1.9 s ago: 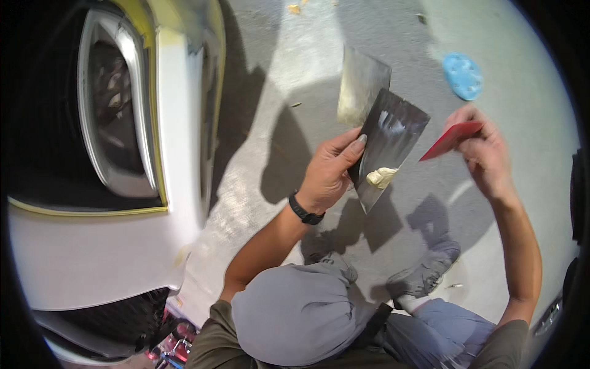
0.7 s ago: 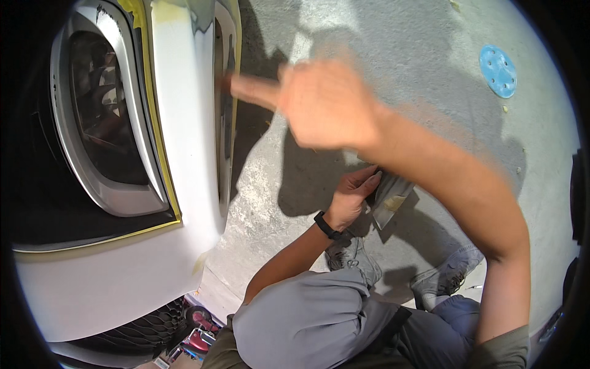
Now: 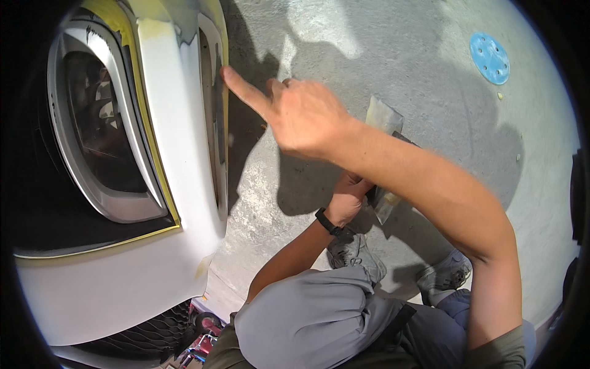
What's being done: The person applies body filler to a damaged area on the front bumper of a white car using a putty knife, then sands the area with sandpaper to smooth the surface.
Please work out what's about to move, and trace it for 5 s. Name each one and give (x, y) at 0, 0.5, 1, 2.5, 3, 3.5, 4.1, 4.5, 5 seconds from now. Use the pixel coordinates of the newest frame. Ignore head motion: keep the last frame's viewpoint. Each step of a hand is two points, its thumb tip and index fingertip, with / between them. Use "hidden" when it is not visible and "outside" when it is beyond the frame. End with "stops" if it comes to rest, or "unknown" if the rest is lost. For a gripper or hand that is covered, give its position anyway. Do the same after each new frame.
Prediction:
pair of metal putty knives with filler: (389, 138) (389, 147) (387, 160) (405, 175) (426, 194) (412, 195) (416, 195) stops
red plastic spreader: hidden (232, 150) (230, 215) (438, 114) stops
blue sanding disc: (490, 58) (490, 58) (490, 58) (502, 73) (258, 86) (243, 92) (221, 114) (225, 92) (228, 147)
left hand: (374, 180)/(379, 167) (374, 188)/(372, 165) (373, 174)/(381, 165) (390, 192)/(393, 178) (408, 219)/(411, 205) (396, 215)/(398, 205) (401, 215)/(404, 207) (400, 219)/(403, 209) (398, 221)/(405, 208)
right hand: (286, 118)/(227, 74) (259, 149)/(252, 69) (245, 218)/(238, 139) (500, 66)/(510, 62) (252, 107)/(256, 71) (225, 150)/(247, 78) (214, 173)/(218, 102) (207, 152)/(223, 76) (215, 156)/(234, 89)

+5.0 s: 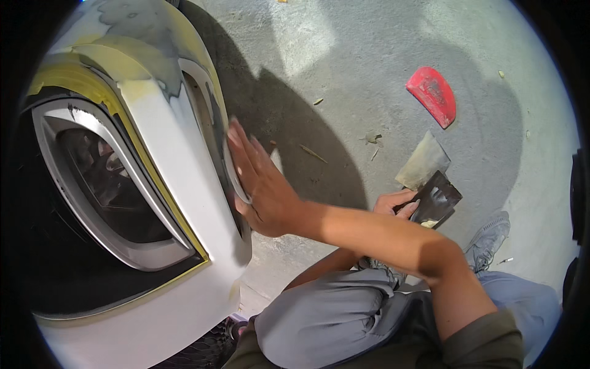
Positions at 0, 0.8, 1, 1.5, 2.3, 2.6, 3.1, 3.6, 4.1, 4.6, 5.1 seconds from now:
pair of metal putty knives with filler: (430, 181) (429, 176) (430, 175) (430, 177) (431, 176) (430, 180) (434, 182) (438, 185) (438, 189) (439, 178) (439, 173)
blue sanding disc: (236, 166) (208, 101) (216, 115) (229, 136) (228, 153) (238, 191) (246, 214) (255, 215) (254, 221) (230, 120) (253, 150)
left hand: (415, 208)/(420, 194) (407, 215)/(414, 200) (408, 211)/(413, 197) (410, 214)/(416, 201) (408, 216)/(414, 202) (414, 208)/(419, 196) (417, 212)/(421, 198) (422, 208)/(427, 199) (423, 209)/(427, 202) (421, 224)/(426, 199) (417, 216)/(419, 196)
right hand: (225, 175)/(230, 110) (215, 151)/(220, 71) (228, 157)/(224, 84) (226, 156)/(221, 88) (225, 169)/(212, 102) (236, 201)/(220, 147) (240, 215)/(217, 183) (250, 214)/(225, 187) (243, 232)/(232, 191) (235, 166)/(222, 116) (256, 163)/(218, 133)

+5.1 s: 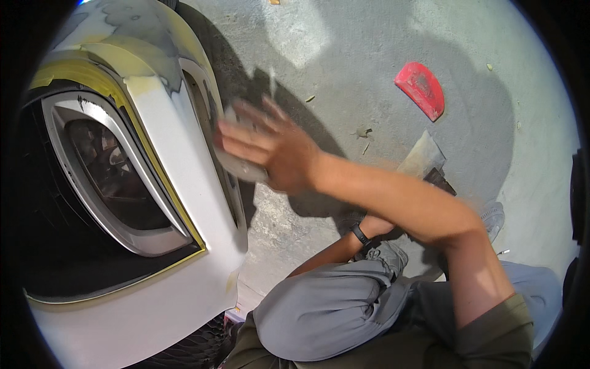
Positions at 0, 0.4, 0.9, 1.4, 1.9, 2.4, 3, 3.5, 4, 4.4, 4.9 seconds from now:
pair of metal putty knives with filler: (430, 169) (433, 167) (431, 173) (431, 160) (429, 179) (429, 176) (409, 179) (376, 170) (371, 147) (350, 134) (360, 179)
red plastic spreader: (421, 89) (421, 89) (421, 89) (421, 89) (421, 89) (421, 89) (421, 89) (422, 81) (436, 146) (408, 176) (316, 162)
blue sanding disc: (243, 148) (248, 153) (214, 90) (256, 51) (295, 23) stops
left hand: (408, 211)/(410, 192) (414, 203)/(414, 186) (414, 209)/(416, 194) (413, 201)/(416, 193) (416, 201)/(419, 195) (415, 198)/(418, 189) (395, 199)/(399, 190) (364, 194)/(370, 175) (358, 172)/(361, 152) (353, 164)/(347, 147) (342, 172)/(346, 168)
right hand: (247, 160)/(210, 133) (257, 156)/(217, 138) (201, 121)/(214, 56) (264, 87)/(295, 36) (233, 129)/(230, 103) (203, 168)/(233, 90) (375, 81)/(382, 65) (427, 75)/(415, 71) (441, 142)/(427, 131) (433, 194)/(409, 181) (347, 153)/(316, 152)

